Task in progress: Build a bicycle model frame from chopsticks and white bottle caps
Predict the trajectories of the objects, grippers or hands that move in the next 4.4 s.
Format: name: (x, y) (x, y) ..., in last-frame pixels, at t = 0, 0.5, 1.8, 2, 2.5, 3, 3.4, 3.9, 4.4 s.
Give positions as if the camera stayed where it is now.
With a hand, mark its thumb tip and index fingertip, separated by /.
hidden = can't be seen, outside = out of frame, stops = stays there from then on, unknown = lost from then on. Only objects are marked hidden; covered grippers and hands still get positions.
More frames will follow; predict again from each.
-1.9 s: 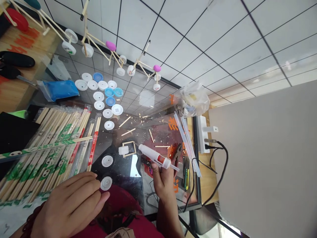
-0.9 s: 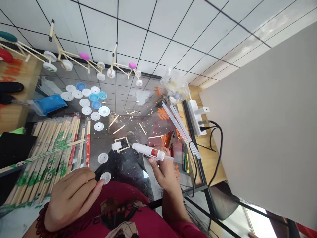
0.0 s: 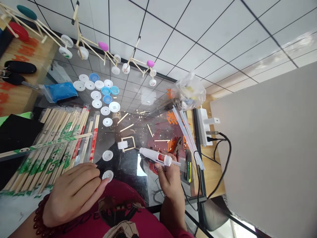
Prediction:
white hot glue gun: (156, 157) (156, 157) (156, 157) (157, 157) (156, 158) (159, 160) (160, 158) (155, 160) (154, 164)
right hand: (158, 162)/(154, 157) (157, 163)/(153, 158) (157, 163)/(154, 158) (158, 162)/(155, 158) (157, 163)/(154, 158) (160, 165)/(155, 161) (160, 164)/(157, 159) (157, 165)/(153, 161) (157, 169)/(153, 162)

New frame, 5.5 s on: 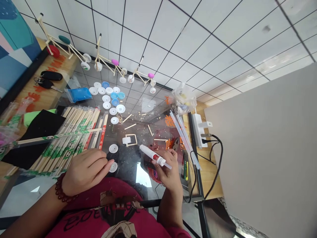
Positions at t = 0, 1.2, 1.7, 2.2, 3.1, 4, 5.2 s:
white hot glue gun: (153, 155) (153, 152) (150, 153) (165, 147) (183, 134) hidden (172, 120)
left hand: (111, 158)/(108, 165) (113, 158)/(107, 165) (112, 157)/(107, 164) (112, 157)/(106, 165) (112, 157)/(107, 165) (112, 156)/(108, 164) (127, 144)/(131, 132)
right hand: (154, 160)/(153, 156) (153, 157)/(151, 152) (150, 159)/(149, 153) (163, 154)/(157, 150) (179, 140)/(177, 133) unknown

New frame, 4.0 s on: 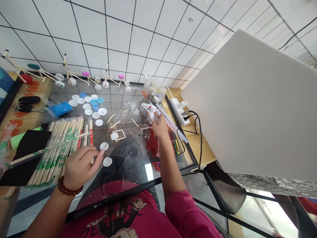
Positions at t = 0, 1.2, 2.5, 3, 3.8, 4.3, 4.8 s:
left hand: (102, 151)/(99, 157) (116, 139)/(116, 129) (116, 138)/(117, 129) (116, 137)/(116, 128) (116, 137)/(116, 129) (117, 139)/(119, 129) (118, 140)/(120, 128)

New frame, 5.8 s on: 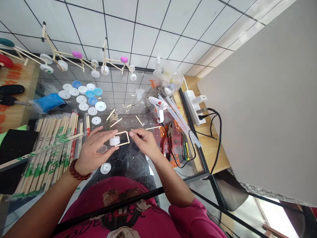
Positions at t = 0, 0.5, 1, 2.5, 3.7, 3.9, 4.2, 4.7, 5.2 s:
chopstick frame with white bottle cap: (120, 139) (117, 138) (106, 130) (123, 144) (124, 145) (123, 144) (121, 142) (105, 133) (104, 131)
left hand: (117, 144)/(119, 133) (114, 146)/(111, 131) (99, 131)/(104, 132) (119, 151)/(120, 143) (120, 152)/(123, 142) (120, 151)/(121, 142) (118, 150)/(117, 141) (99, 136)/(104, 131) (98, 135)/(104, 133)
right hand: (129, 133)/(127, 137) (135, 131)/(132, 132) (131, 135)/(126, 136) (130, 140)/(130, 142) (130, 140)/(130, 142) (131, 139)/(130, 142) (133, 136)/(131, 139) (131, 138)/(130, 139) (133, 138)/(133, 138)

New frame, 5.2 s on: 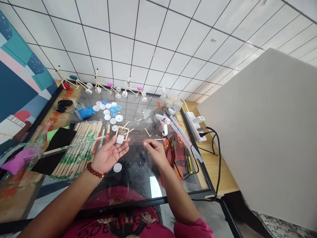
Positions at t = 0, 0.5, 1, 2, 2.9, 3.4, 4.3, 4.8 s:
white hot glue gun: (163, 122) (163, 122) (164, 121) (159, 131) (155, 137) (151, 135) (160, 141) (157, 146)
left hand: (117, 138)/(122, 136) (119, 140)/(122, 139) (120, 140)/(120, 136) (122, 141)/(119, 138) (122, 142)/(119, 138) (124, 144)/(122, 138) (120, 145)/(114, 136) (118, 145)/(116, 140)
right hand: (144, 142)/(143, 143) (146, 146)/(146, 145) (162, 126)/(167, 124) (156, 138)/(156, 134) (153, 143)/(149, 141) (150, 143)/(149, 138) (158, 149)/(155, 146) (156, 154)/(153, 149)

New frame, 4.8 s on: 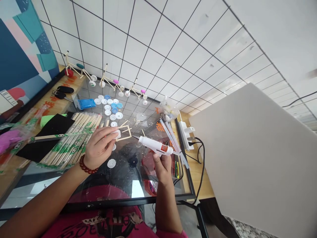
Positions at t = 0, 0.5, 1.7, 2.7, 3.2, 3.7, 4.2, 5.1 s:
left hand: (119, 140)/(117, 135) (119, 140)/(119, 136) (124, 141)/(122, 132) stops

